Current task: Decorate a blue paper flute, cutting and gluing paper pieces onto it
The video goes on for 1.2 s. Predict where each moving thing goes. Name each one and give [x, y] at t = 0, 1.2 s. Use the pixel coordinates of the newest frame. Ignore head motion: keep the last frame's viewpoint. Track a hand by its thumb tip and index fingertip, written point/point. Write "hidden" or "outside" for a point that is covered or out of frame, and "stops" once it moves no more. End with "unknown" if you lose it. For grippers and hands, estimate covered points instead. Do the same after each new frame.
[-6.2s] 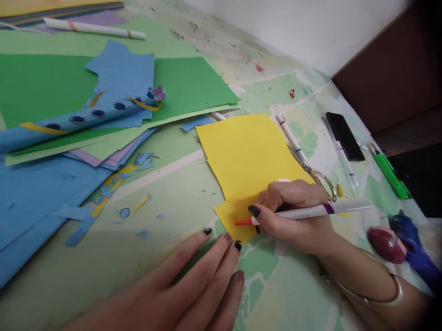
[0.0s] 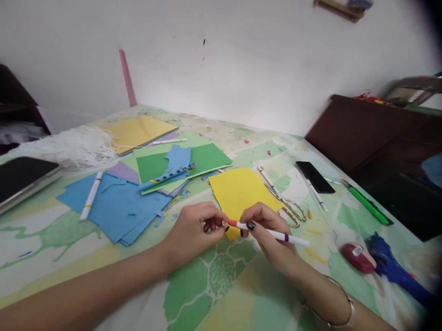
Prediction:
white marker cap: [224, 223] [231, 234]
left hand: [222, 226]/[230, 225] [230, 238]/[231, 242]
right hand: [248, 223]/[246, 226] [248, 221]/[252, 244]

